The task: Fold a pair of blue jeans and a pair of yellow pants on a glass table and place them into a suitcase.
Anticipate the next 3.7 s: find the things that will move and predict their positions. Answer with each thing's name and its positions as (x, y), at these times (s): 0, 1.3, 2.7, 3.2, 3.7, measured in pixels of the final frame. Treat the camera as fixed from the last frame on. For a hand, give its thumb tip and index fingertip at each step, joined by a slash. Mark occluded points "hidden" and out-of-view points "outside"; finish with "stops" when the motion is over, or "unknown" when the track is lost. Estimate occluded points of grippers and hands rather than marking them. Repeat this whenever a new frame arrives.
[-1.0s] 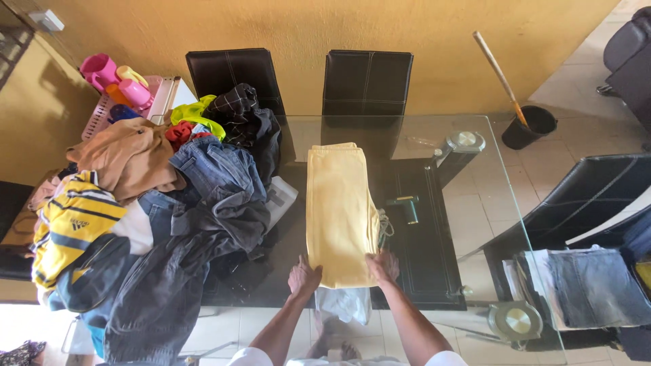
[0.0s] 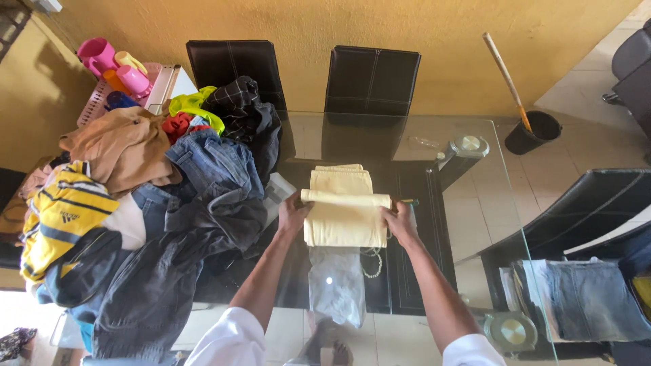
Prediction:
pale yellow pants: (344, 208) (339, 199) (381, 232) (495, 319) outside
left hand: (313, 205)/(313, 192) (335, 190)/(328, 170) (360, 225)/(359, 217) (477, 296)/(468, 276) (630, 362)/(624, 339)
right hand: (377, 209)/(377, 200) (344, 188)/(356, 167) (404, 233)/(405, 229) (534, 340)/(530, 330) outside

